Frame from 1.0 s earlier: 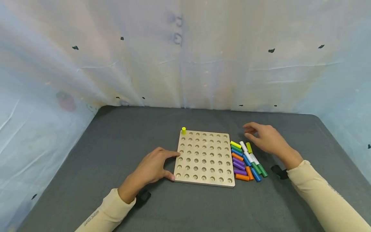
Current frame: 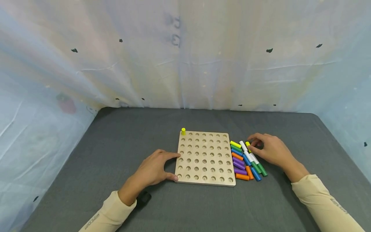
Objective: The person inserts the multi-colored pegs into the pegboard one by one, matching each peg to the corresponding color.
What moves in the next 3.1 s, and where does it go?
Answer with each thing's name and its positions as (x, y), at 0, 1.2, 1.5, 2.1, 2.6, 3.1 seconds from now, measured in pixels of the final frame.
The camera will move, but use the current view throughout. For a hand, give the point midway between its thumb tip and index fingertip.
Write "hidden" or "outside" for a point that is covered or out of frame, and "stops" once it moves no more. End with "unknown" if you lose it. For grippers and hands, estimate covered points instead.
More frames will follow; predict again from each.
yellow peg: (249, 146) (250, 143) (251, 141) (244, 136) (223, 131) (204, 128)
right hand: (247, 146) (246, 143) (248, 141) (241, 135) (221, 130) (202, 127)

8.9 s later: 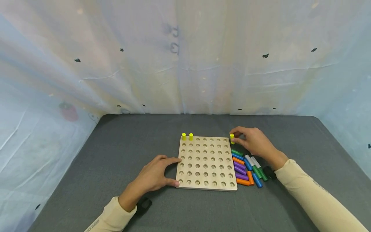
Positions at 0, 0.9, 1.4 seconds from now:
yellow peg: (232, 139) (210, 134) (200, 134)
right hand: (229, 138) (206, 133) (197, 134)

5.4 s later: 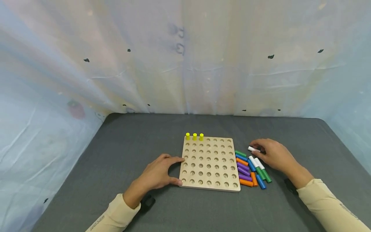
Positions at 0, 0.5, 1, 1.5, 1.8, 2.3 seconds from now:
white peg: (254, 150) (252, 147) (250, 147) (243, 141) (230, 137) (210, 136)
right hand: (250, 150) (249, 147) (248, 147) (240, 141) (227, 138) (207, 136)

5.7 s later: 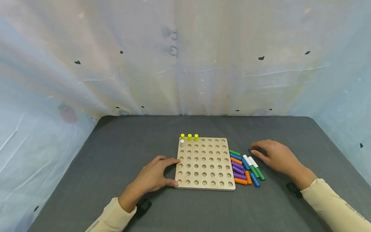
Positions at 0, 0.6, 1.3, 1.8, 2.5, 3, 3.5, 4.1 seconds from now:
white peg: (253, 162) (254, 162) (255, 159) (256, 159) (254, 156) (256, 152) (238, 146) (212, 144)
right hand: (249, 151) (248, 159) (250, 158) (249, 159) (249, 157) (252, 152) (235, 147) (210, 145)

